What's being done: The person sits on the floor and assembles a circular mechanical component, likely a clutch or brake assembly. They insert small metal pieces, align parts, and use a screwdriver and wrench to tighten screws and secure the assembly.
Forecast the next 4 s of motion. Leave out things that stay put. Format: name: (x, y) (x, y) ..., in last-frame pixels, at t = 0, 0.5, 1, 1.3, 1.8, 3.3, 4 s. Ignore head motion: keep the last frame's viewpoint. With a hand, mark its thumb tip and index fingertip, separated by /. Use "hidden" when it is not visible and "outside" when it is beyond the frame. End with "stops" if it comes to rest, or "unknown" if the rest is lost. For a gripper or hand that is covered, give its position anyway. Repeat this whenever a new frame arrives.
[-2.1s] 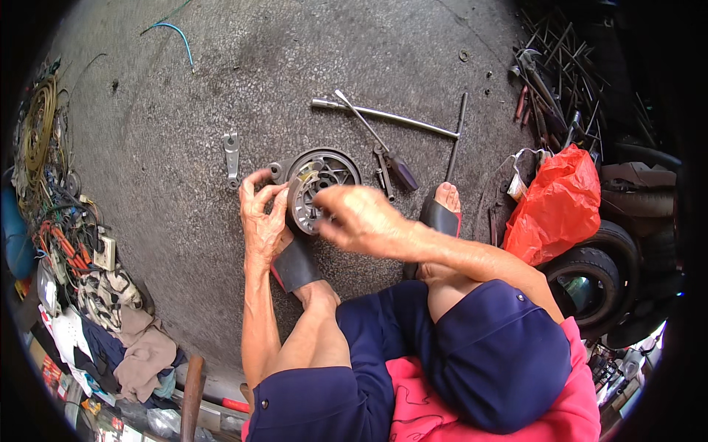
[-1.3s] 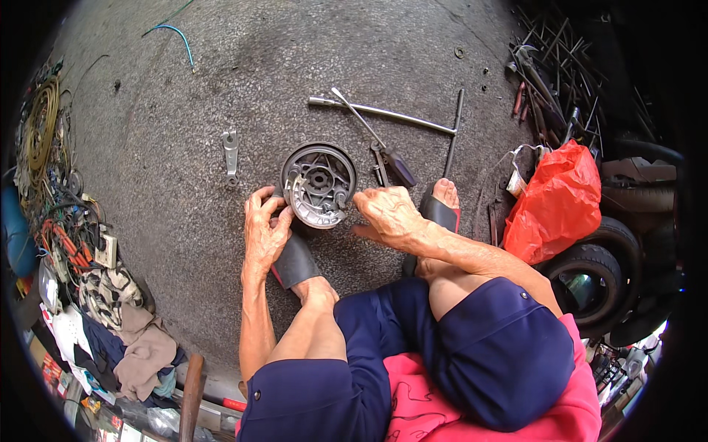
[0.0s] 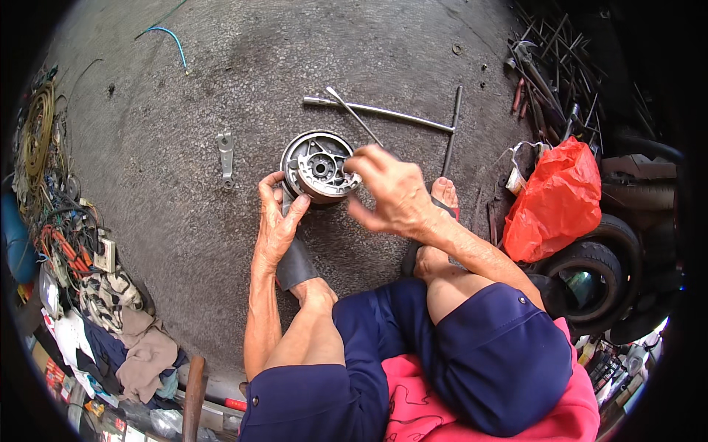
left hand: (307, 196)/(284, 174) (302, 189)/(282, 161) (301, 188)/(283, 161) (303, 191)/(284, 160) (305, 192)/(285, 160) (299, 190)/(279, 161) (312, 183)/(300, 170)
right hand: (356, 194)/(351, 164) (354, 182)/(361, 178) (338, 214)/(338, 189) (338, 208)/(334, 192) (366, 201)/(364, 172) (345, 193)/(340, 169) (321, 184)/(315, 146)

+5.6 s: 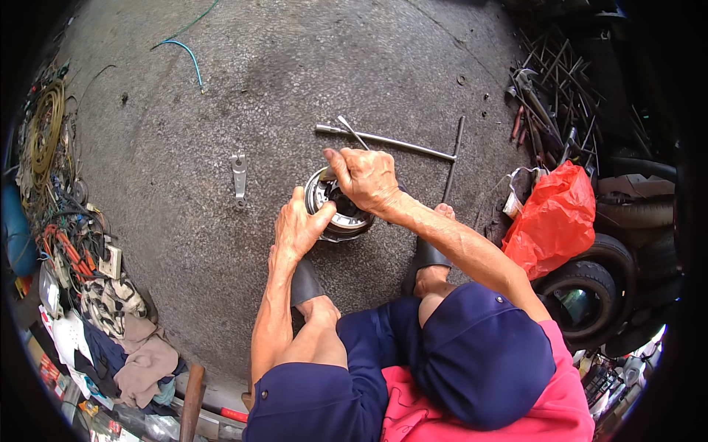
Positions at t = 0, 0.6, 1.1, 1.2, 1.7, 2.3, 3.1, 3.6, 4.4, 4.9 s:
round silver drum brake panel with shoes: (338, 203) (334, 198) (337, 200) (341, 205) (344, 202) (367, 227) (343, 227) (344, 221) (321, 199) (326, 198)
flat metal brake lever arm: (239, 179) (239, 179) (239, 179) (239, 179) (239, 179) (239, 179) (239, 179) (239, 179) (240, 177) (257, 182)
left hand: (330, 203)/(308, 200) (324, 204)/(306, 198) (334, 216)/(305, 203) (339, 224)/(311, 207) (343, 224)/(313, 209) (346, 240)/(337, 225) (296, 219)/(318, 237) (316, 216)/(329, 230) (247, 195)/(228, 187) (267, 198)/(257, 194)
right hand: (327, 154)/(345, 169) (328, 141)/(345, 139) (337, 154)/(346, 170) (344, 164)/(353, 183) (343, 176)/(353, 183) (502, 95)/(491, 114) (357, 186)/(367, 206) (345, 238)/(357, 222) (329, 232)/(326, 221) (357, 190)/(358, 190)

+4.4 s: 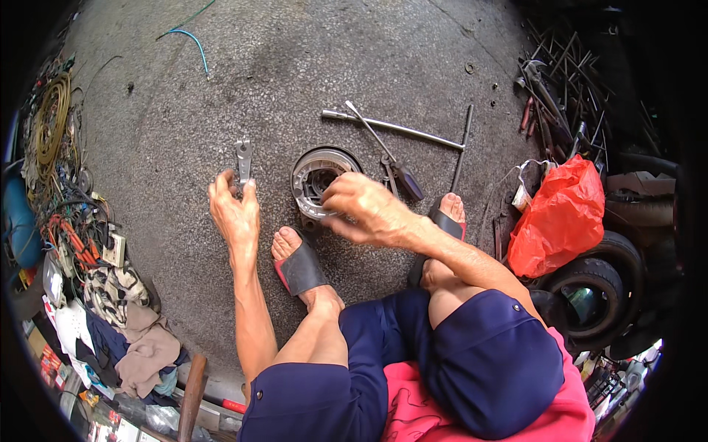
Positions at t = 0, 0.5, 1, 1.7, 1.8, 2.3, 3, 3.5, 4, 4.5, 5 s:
round silver drum brake panel with shoes: (325, 186) (330, 184) (332, 184) (315, 197) (310, 202) (320, 203) (336, 199) (338, 180) (330, 185) (317, 164) (321, 163)
flat metal brake lever arm: (243, 164) (260, 168) (389, 179) (400, 182) (397, 182) (380, 182) (378, 167) (351, 184) (363, 174) (376, 187) (350, 218)
left hand: (251, 182)/(232, 174) (270, 185)/(260, 182) (363, 219)/(336, 170) (262, 201)/(289, 170) (251, 208)/(294, 176) (269, 217)/(301, 185) (350, 220)/(304, 169) (330, 196)/(302, 159) (307, 195)/(300, 182) (292, 180)/(286, 169) (328, 209)/(324, 196)
right hand: (333, 219)/(330, 207) (362, 176)/(363, 177) (382, 159)/(378, 171) (389, 164)/(381, 170) (390, 163)/(383, 174) (357, 185)/(361, 197) (359, 176)/(359, 181) (342, 194)/(343, 184) (361, 167)/(358, 184) (379, 161)/(360, 175) (346, 194)/(330, 208)

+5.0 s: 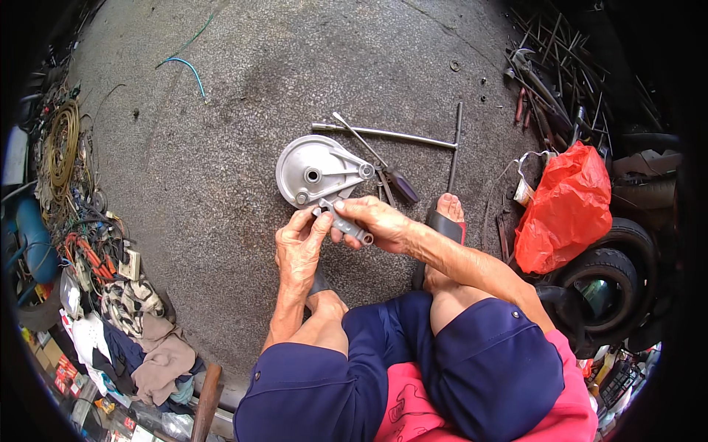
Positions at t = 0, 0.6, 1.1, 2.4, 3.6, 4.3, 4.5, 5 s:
round silver drum brake panel with shoes: (316, 172) (316, 172) (316, 172) (316, 172) (316, 172) (316, 172) (297, 187) (236, 251)
flat metal brake lever arm: (344, 223) (292, 223) (311, 226) (311, 222) (279, 230) (299, 206) (282, 215) (225, 276)
screwdriver with dark purple handle: (378, 159) (378, 159) (378, 159) (377, 158) (409, 141) stops
small combination wrench: (386, 188) (386, 188) (386, 188) hidden (406, 180) (369, 226) (371, 239) (371, 237)
left hand: (325, 216)/(321, 204) (276, 212)/(284, 211) (307, 217)/(304, 208) (307, 210)/(306, 205) (292, 209)/(284, 210) (302, 202)/(295, 194) (286, 210)/(277, 200) (229, 271)/(220, 267)
right hand: (340, 201)/(327, 215) (344, 232)/(340, 247) (352, 209)/(346, 222) (389, 184)/(393, 181) (398, 190)/(404, 184) (372, 242)/(377, 229) (384, 263)/(389, 249) (405, 234)/(411, 231)

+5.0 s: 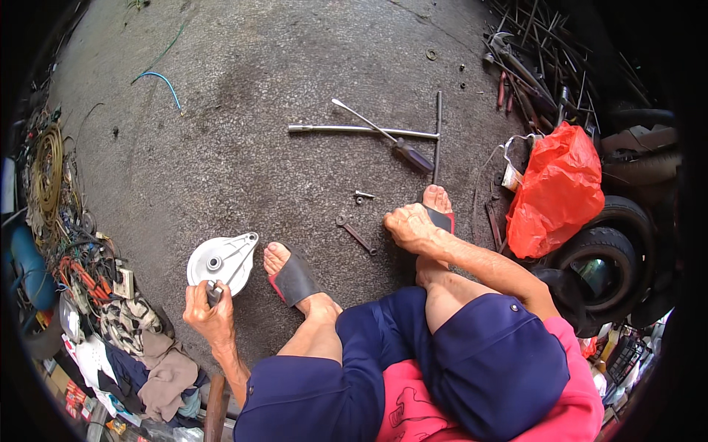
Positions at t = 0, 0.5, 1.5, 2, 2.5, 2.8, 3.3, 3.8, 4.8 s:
round silver drum brake panel with shoes: (220, 265) (228, 264) (274, 204) (289, 154) (290, 156) (290, 156) (290, 156) (290, 156) (273, 179)
flat metal brake lever arm: (212, 292) (221, 295) (260, 238) (274, 188) (330, 256) (346, 248) (325, 238) (284, 213) (235, 200)
T-handle socket wrench: (371, 130) (367, 131) (432, 101) (417, 98) (423, 102) stops
screwdriver with dark purple handle: (386, 136) (379, 133) (448, 113) (430, 115) (428, 131) stops
small combination wrench: (356, 236) (356, 236) (356, 236) (356, 236) (356, 236) (353, 233) (344, 219) (345, 218) hidden
left hand: (216, 286)/(206, 283) (224, 289)/(216, 289) (264, 231)/(254, 224) (279, 191)/(270, 176) (342, 256)/(329, 248) (349, 257)/(338, 247) (335, 247)/(324, 234) (294, 216)/(287, 210) (245, 190)/(240, 196)
right hand: (388, 230)/(394, 226) (390, 155)/(391, 129) (440, 135)/(449, 123) (411, 149)/(418, 134) (361, 190)/(368, 176) (355, 241)/(362, 229) (345, 224)/(354, 228) (353, 228)/(361, 223) (294, 218)/(312, 212)

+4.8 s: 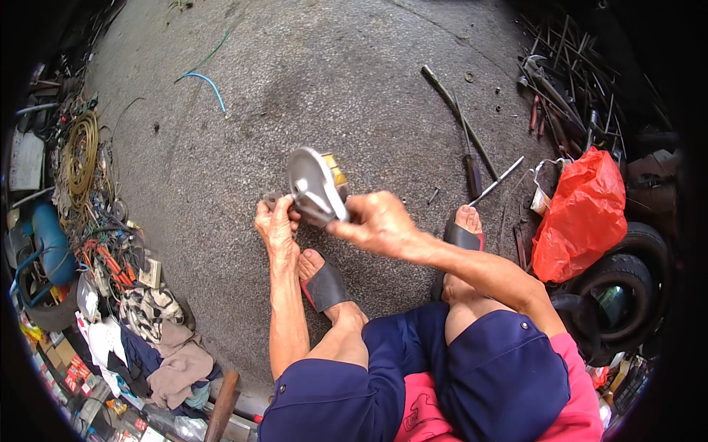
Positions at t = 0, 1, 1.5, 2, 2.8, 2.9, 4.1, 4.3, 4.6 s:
round silver drum brake panel with shoes: (317, 188) (304, 212) (308, 212) (319, 197) (337, 172) (337, 172) (357, 191) (352, 202) (400, 183)
flat metal brake lever arm: (277, 204) (282, 227) (284, 232) (284, 225) (289, 259) (284, 261) (369, 267) (366, 265) (366, 262)
left hand: (288, 195)/(282, 200) (278, 212)/(274, 216) (281, 212)/(276, 215) (290, 212)/(283, 214) (289, 247)/(284, 255) (286, 254)/(281, 261) (377, 270)/(370, 263) (374, 265)/(369, 263) (372, 264)/(367, 256)
right hand: (335, 227)/(352, 223) (503, 197)/(503, 203) (476, 187)/(484, 187) (461, 188)/(474, 189) (388, 188)/(400, 138) (378, 193)/(384, 138) (353, 226)/(367, 162) (350, 230)/(359, 176) (437, 161)/(393, 164)

